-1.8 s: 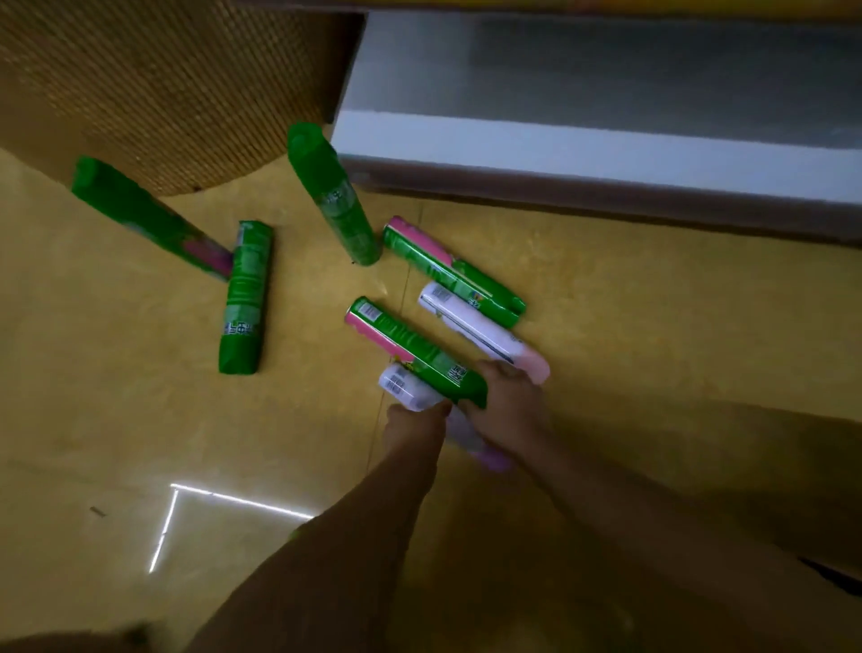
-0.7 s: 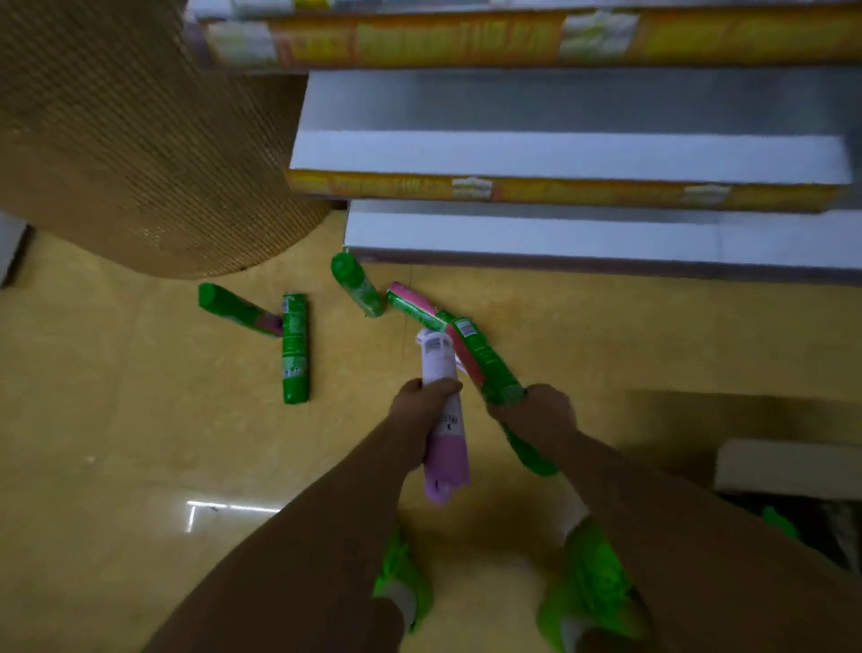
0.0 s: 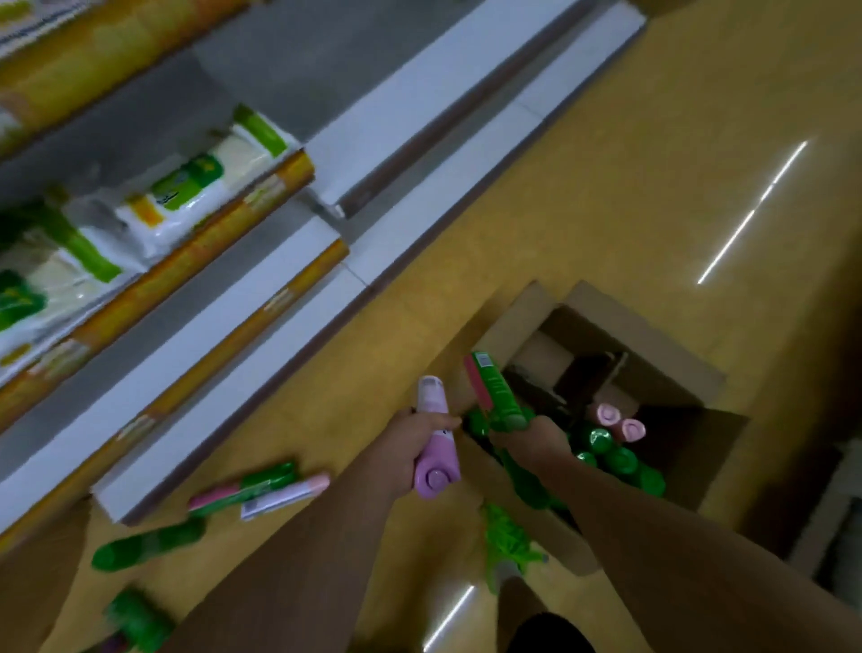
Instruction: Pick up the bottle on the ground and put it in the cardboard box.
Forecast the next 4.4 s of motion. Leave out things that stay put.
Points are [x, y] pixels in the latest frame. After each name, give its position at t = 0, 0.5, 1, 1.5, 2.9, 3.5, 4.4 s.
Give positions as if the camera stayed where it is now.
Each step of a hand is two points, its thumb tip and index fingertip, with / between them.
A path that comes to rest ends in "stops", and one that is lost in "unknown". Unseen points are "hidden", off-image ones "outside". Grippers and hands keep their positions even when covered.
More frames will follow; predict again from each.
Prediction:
white spray can with purple cap: [434, 438] [526, 363] [520, 323] [522, 334] hidden [664, 452] hidden
green spray can: [502, 411] [573, 382] [534, 384] [508, 385] hidden hidden hidden
left hand: [459, 419]/[444, 424] [563, 346]/[529, 355] [540, 324]/[532, 320] [537, 339]/[533, 338] [677, 457]/[680, 455] [656, 457]/[667, 450] [704, 378]/[675, 305]
right hand: [490, 432]/[514, 441] [569, 413]/[587, 409] [518, 368]/[526, 370] [491, 391]/[496, 389] [679, 469]/[676, 472] [683, 468]/[687, 471] [762, 441]/[789, 391]

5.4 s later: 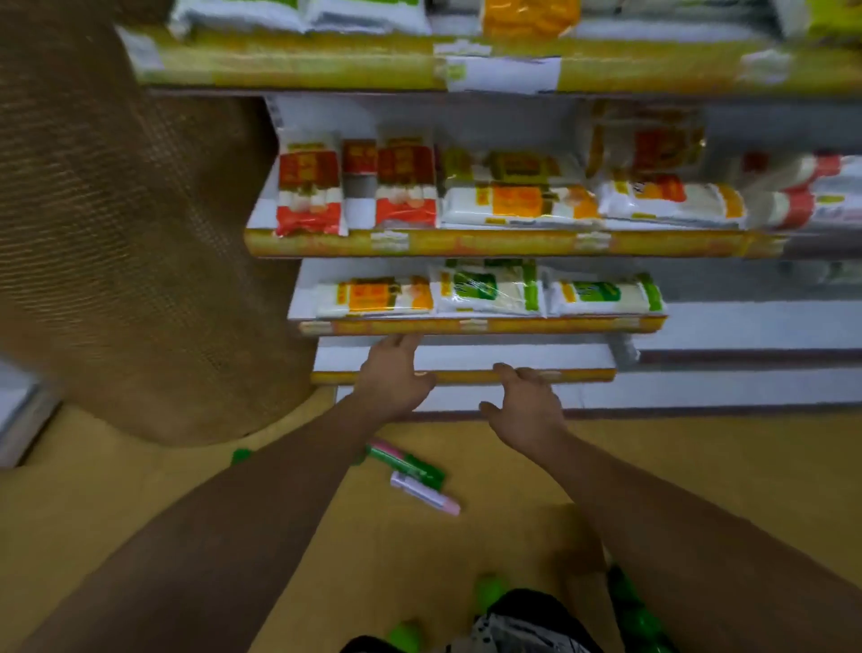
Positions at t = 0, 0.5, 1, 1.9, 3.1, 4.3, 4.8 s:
white spray can with pink cap: [424, 493] [424, 493] [424, 493] [415, 497] [592, 440] [833, 596] outside
green spray can: [405, 463] [405, 463] [405, 463] [408, 466] [644, 476] outside outside
left hand: [438, 373]/[418, 331] [387, 419]/[355, 411] [402, 468]/[383, 472] [417, 481]/[411, 493] [629, 423]/[602, 436] outside/[860, 608] outside
right hand: [481, 401]/[497, 363] [429, 427]/[437, 403] [418, 460]/[425, 445] [407, 478]/[415, 473] [615, 467]/[628, 499] outside outside

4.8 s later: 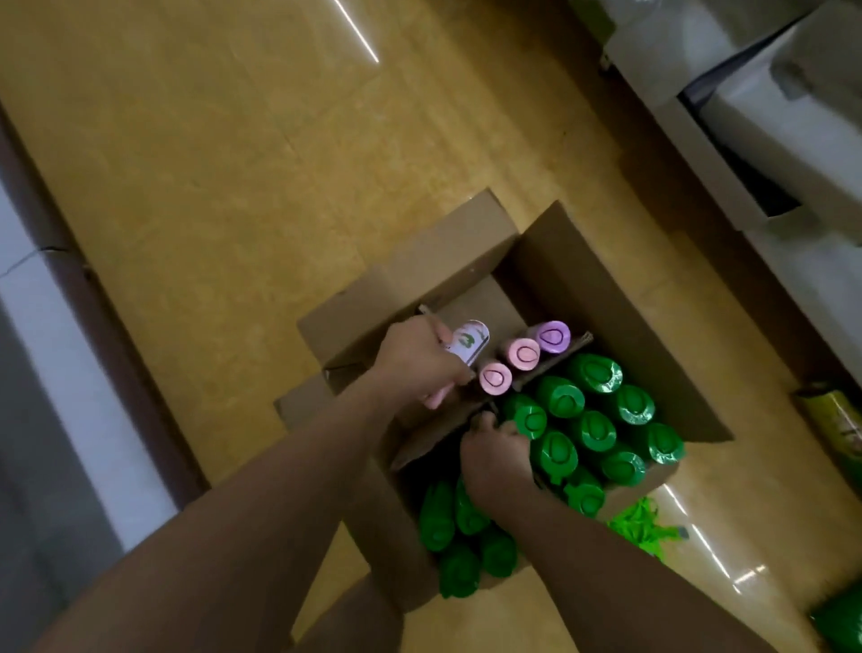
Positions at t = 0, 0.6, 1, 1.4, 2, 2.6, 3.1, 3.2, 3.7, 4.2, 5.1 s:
white spray can with pink cap: [458, 355] [468, 362] [473, 349] [478, 334] [473, 352] stops
left hand: [470, 374]/[453, 347] [504, 350]/[492, 345] [508, 348]/[493, 348] [502, 339]/[488, 321] unknown
right hand: [479, 452]/[481, 434] [473, 443]/[472, 409] [474, 449]/[473, 412] [497, 440]/[496, 391] unknown

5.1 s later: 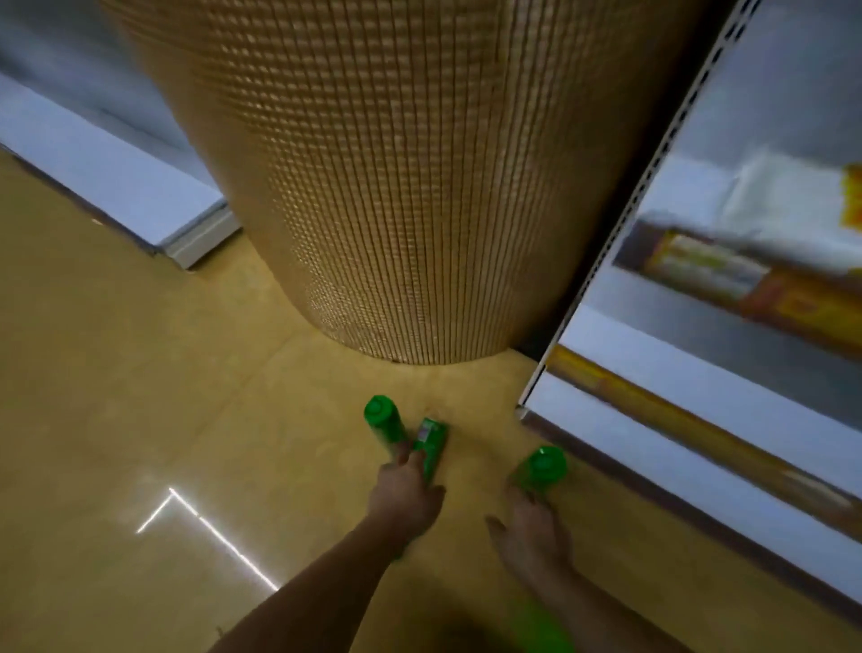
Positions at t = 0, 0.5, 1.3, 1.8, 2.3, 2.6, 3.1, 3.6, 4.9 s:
green spray can: [426, 451] [413, 480] [420, 508] [416, 500] outside hidden hidden hidden outside
green spray can: [541, 469] [541, 469] [533, 463] [752, 455] hidden hidden hidden hidden hidden
left hand: [441, 482]/[421, 449] [423, 496]/[396, 470] [429, 508]/[404, 506] [426, 623]/[341, 576] unknown
right hand: [488, 509]/[506, 487] [497, 498]/[546, 499] [492, 484]/[522, 476] [610, 580]/[701, 517] unknown

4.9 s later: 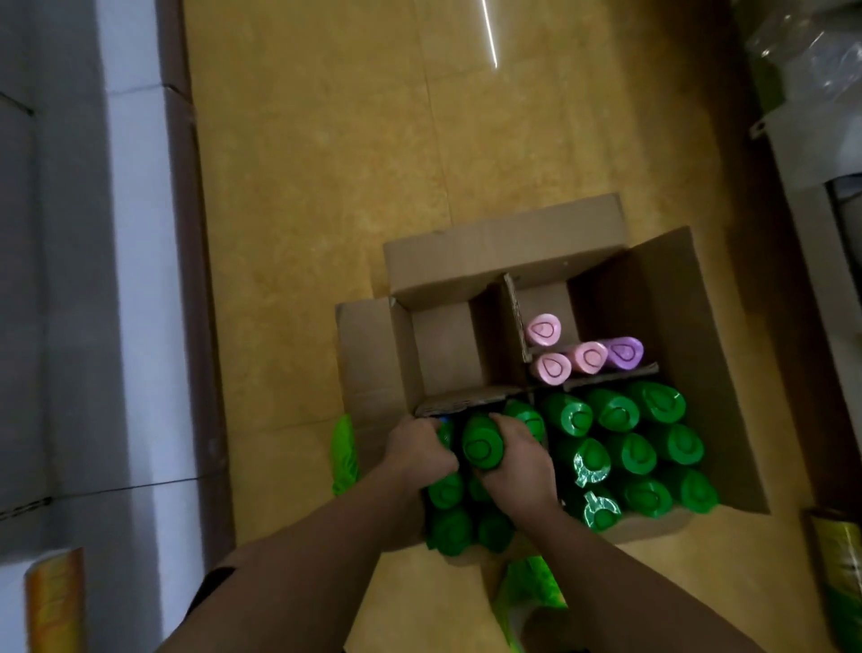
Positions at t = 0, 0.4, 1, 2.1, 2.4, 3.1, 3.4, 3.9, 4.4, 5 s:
left hand: [456, 468]/[439, 430] [440, 471]/[443, 433] [396, 416]/[361, 360] unknown
right hand: [477, 467]/[487, 417] [493, 463]/[494, 439] [468, 470]/[489, 377] unknown

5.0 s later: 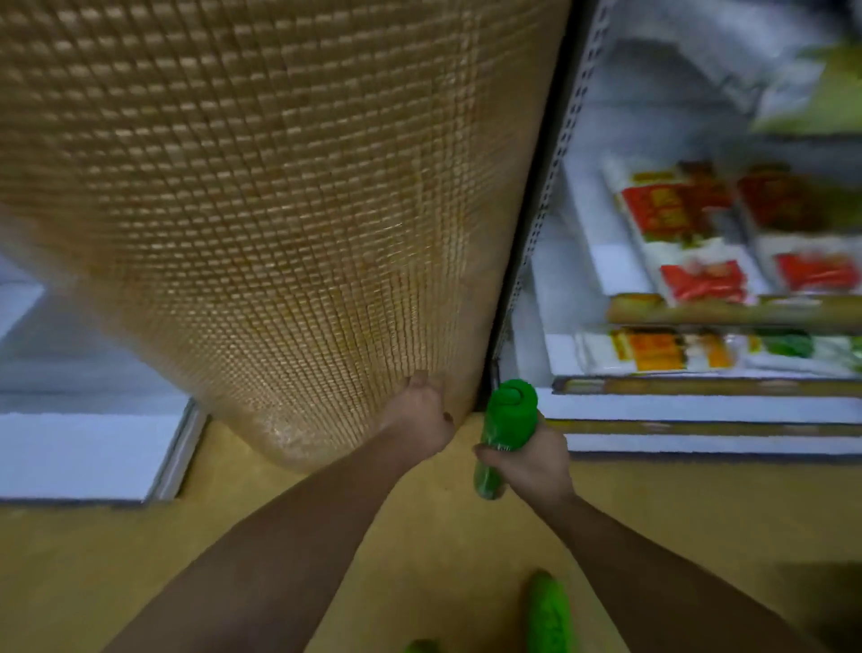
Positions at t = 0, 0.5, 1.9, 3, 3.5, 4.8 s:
green spray can: [504, 436] outside outside outside outside hidden
left hand: [446, 412]/[440, 369] [809, 403]/[817, 349] outside outside outside unknown
right hand: [476, 451]/[505, 426] outside outside outside outside unknown

